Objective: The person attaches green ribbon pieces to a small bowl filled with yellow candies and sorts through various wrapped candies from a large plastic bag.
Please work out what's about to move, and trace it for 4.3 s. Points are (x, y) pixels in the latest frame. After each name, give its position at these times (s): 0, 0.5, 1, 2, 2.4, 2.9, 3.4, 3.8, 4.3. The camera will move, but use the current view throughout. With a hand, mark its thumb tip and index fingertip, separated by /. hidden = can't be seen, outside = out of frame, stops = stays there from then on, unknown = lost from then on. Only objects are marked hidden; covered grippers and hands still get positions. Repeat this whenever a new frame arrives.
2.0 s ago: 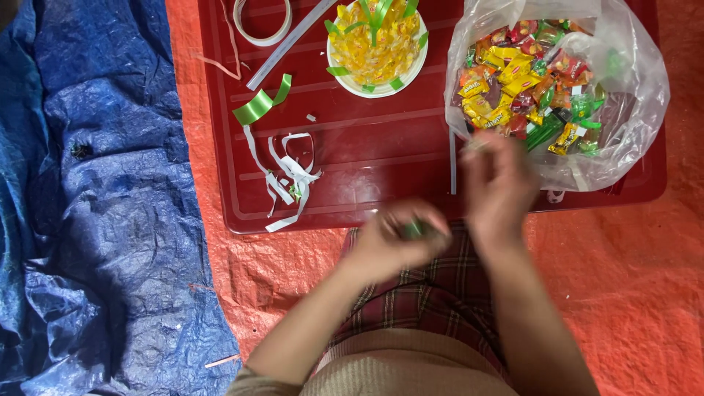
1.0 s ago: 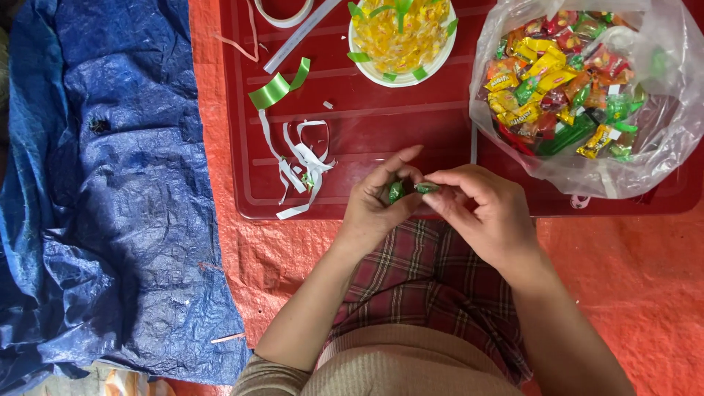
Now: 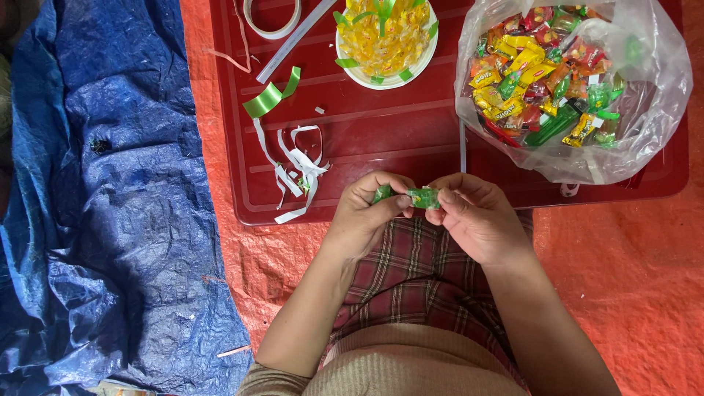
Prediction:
green wrapped candy: (424, 198) (423, 179) (415, 187) (411, 186) (457, 149) (491, 84) (499, 83) stops
green wrapped candy: (382, 194) (381, 183) (380, 187) (382, 195) (378, 186) (373, 192) (392, 183) (409, 186) (399, 191)
left hand: (412, 200)/(407, 191) (399, 191)/(410, 165) (406, 190)/(405, 162) (414, 199)/(401, 166) (404, 188)/(405, 169) (351, 160)/(410, 155) (352, 172)/(403, 143) (402, 201)/(407, 176) (404, 200)/(399, 174)
right hand: (439, 196)/(432, 195) (436, 182)/(441, 177) (429, 185)/(431, 186) (439, 185)/(426, 176) (465, 154)/(468, 141) (496, 70)/(508, 62) (391, 194)/(393, 171) (412, 195)/(403, 188) (413, 207)/(399, 175)

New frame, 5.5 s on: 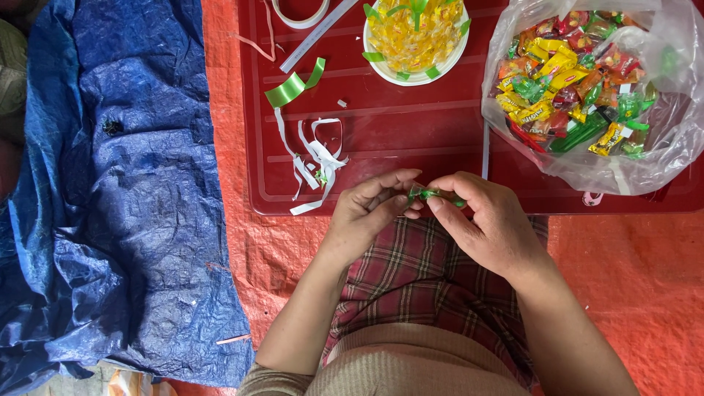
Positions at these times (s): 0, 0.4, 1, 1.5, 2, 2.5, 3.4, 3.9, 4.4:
clear plastic bag of wrapped candies: (593, 95) (593, 95) (593, 95) (593, 95) (593, 95) (593, 95) (593, 95) (593, 95) (570, 91)
green wrapped candy: (421, 194) (415, 202) (412, 201) (420, 202) (427, 190) (425, 173) (461, 120) hidden hidden
green wrapped candy: (456, 202) (448, 168) (444, 179) (437, 178) (443, 173) (474, 156) (540, 106) hidden hidden
left hand: (408, 200)/(416, 172) (405, 200)/(425, 184) (415, 211)/(406, 192) (414, 203)/(411, 192) (391, 209)/(383, 157) (418, 180)/(420, 172) (455, 118)/(458, 99) (481, 88)/(491, 81) (473, 78)/(471, 47)
right hand: (430, 200)/(426, 191) (451, 169)/(448, 156) (443, 202)/(428, 194) (425, 209)/(423, 196) (436, 201)/(430, 191) (461, 179)/(458, 158) (529, 124)/(551, 92) (511, 125)/(510, 116) (524, 123)/(525, 117)

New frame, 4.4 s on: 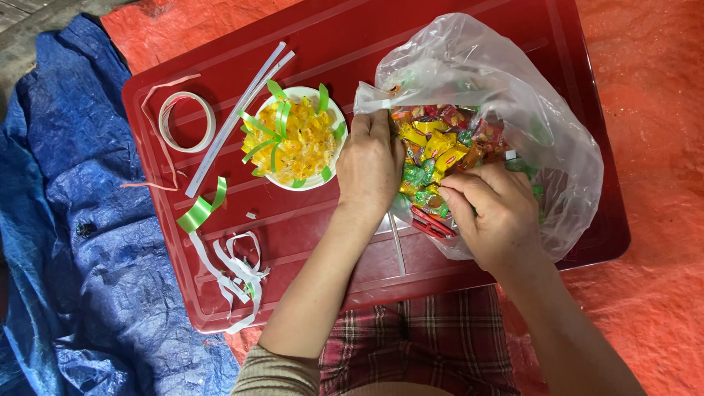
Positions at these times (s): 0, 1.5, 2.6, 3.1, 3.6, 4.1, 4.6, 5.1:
clear plastic bag of wrapped candies: (487, 137) (480, 135) (470, 131) (477, 133) (484, 142) (472, 143) (478, 136) (478, 134)
green wrapped candy: hidden hidden hidden hidden (405, 123) (408, 109) (407, 116) (412, 120)
left hand: (393, 141)/(382, 112) (383, 143)/(370, 107) (382, 136)/(378, 135) (387, 140)/(387, 123) (393, 143)/(393, 134) (386, 154)/(394, 120) (417, 128)/(384, 87) (410, 124)/(393, 88)
right hand: (445, 187)/(445, 181) (404, 133)/(401, 116) (400, 111)/(398, 112) (408, 117)/(411, 103) (421, 132)/(416, 121) (418, 119)/(422, 81) (422, 135)/(418, 104) (420, 123)/(419, 109)

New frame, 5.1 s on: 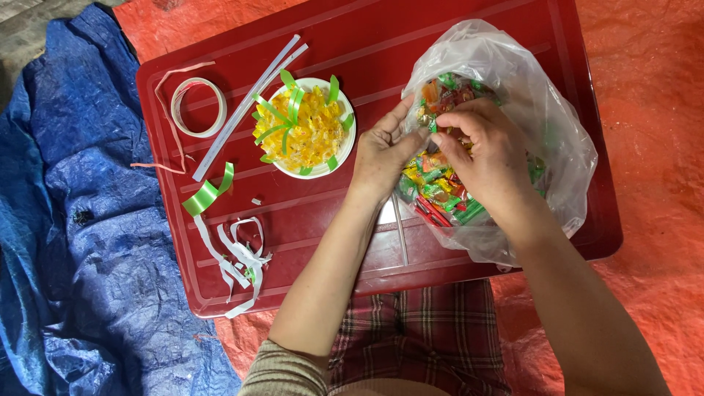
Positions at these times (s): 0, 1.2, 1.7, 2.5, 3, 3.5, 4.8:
green wrapped candy: (432, 125) hidden (436, 131) (423, 132) (421, 137) hidden (415, 131)
left hand: (430, 130)/(414, 94) (424, 142)/(435, 133) (436, 131)/(442, 109) (424, 145)/(428, 139) (427, 154)/(430, 155) (428, 119)/(423, 120) (418, 140)/(409, 120)
right hand: (441, 129)/(441, 115) (464, 93)/(467, 92) (446, 130)/(446, 124) (444, 126)/(444, 121) (441, 124)/(444, 120) (439, 125)/(441, 114) (444, 121)/(436, 116)

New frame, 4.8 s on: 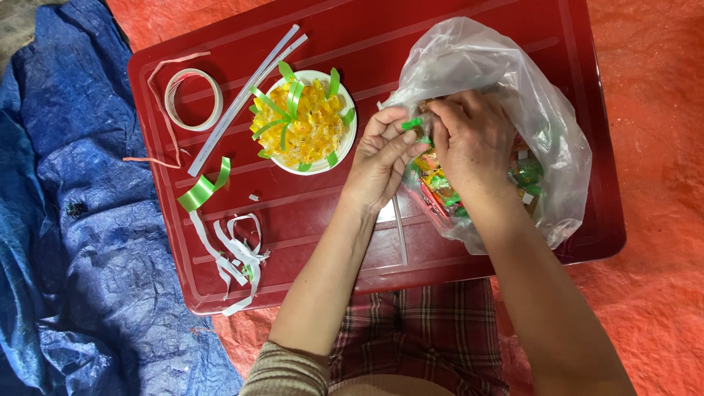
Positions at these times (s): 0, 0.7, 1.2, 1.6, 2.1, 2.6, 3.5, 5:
green wrapped candy: (411, 124) (403, 130) (415, 126) (413, 126) (422, 141) hidden hidden (420, 133)
left hand: (414, 133)/(405, 113) (420, 141)/(410, 115) (421, 131)/(419, 116) (417, 134)/(414, 123) (413, 151)/(416, 157) (404, 140)/(396, 100) (415, 137)/(417, 110) (418, 150)/(415, 139)
right hand: (440, 114)/(433, 109) (432, 118)/(422, 115) (432, 114)/(425, 112) (429, 111)/(428, 114) (436, 102)/(437, 105) (439, 100)/(429, 95) (429, 121)/(433, 124) (433, 128)/(425, 122)

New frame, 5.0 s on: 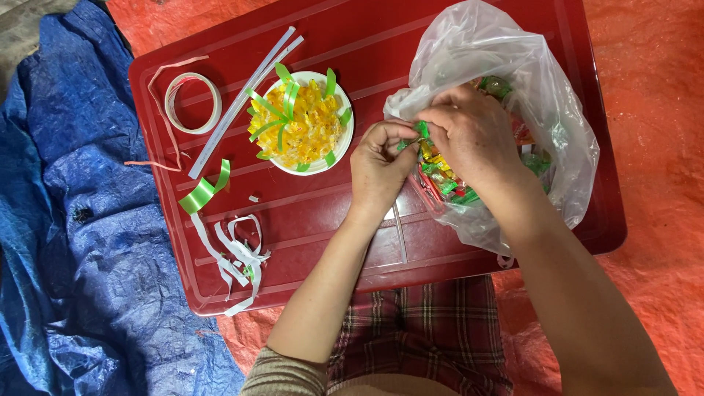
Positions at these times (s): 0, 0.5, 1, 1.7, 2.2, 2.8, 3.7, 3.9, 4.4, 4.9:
green wrapped candy: (420, 130) (424, 127) (423, 131) (423, 132) (437, 133) (446, 134) hidden hidden (401, 158) (422, 176)
left hand: (419, 146)/(415, 135) (421, 138)/(423, 111) (421, 140)/(420, 126) (428, 141)/(416, 126) (431, 135)/(431, 124) (439, 133)/(440, 126) (422, 140)/(424, 138) (418, 147)/(419, 142) (393, 158)/(395, 145) (407, 180)/(416, 160)
right hand: (433, 124)/(424, 118) (438, 113)/(435, 109) (434, 115)/(422, 109) (439, 109)/(432, 102) (434, 104)/(440, 131) (431, 108)/(441, 129) (424, 99)/(432, 109) (418, 97)/(428, 102) (437, 98)/(438, 89) (427, 186)/(422, 183)

